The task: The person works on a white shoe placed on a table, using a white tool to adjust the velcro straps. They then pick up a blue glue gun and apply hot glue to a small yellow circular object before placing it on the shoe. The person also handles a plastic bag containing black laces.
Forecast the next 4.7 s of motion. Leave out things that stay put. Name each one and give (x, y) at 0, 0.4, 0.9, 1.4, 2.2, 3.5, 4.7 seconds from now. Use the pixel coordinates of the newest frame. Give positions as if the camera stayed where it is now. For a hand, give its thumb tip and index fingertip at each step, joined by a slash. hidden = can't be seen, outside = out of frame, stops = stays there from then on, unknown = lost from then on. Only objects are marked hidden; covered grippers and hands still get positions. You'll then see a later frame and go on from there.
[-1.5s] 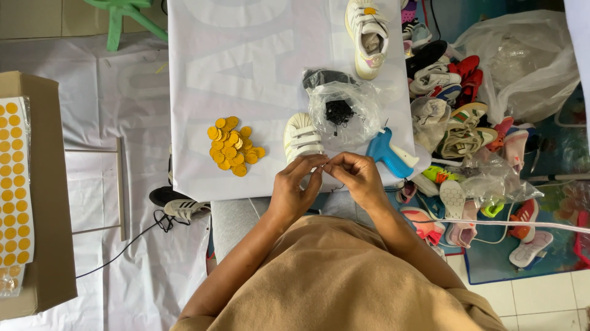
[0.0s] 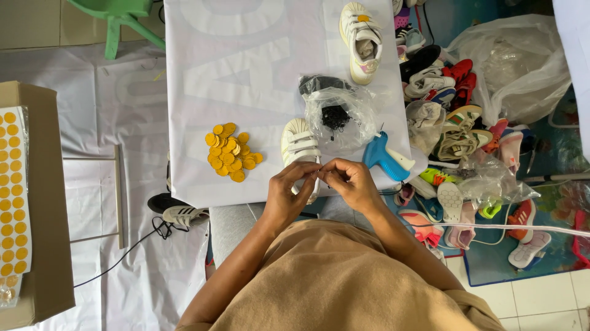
left hand: (314, 175)/(320, 165) (317, 175)/(323, 167) (316, 177)/(323, 169) (315, 178)/(321, 171) (317, 169)/(318, 163) (313, 170)/(317, 168) (325, 192)/(329, 190)
right hand: (322, 174)/(320, 177) (322, 175)/(321, 178) (322, 176)/(321, 179) (325, 176)/(323, 178) (325, 169)/(324, 175) (323, 172)/(318, 172) (337, 194)/(337, 187)

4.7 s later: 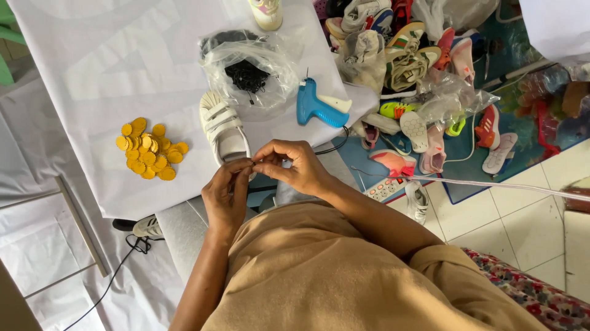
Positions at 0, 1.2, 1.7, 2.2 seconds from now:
left hand: (244, 168)/(247, 165) (244, 159)/(247, 157) (249, 158)/(249, 153) (240, 154)/(247, 152)
right hand: (255, 168)/(252, 160) (250, 157)/(250, 154) (248, 162)/(248, 157) (251, 156)/(248, 154)

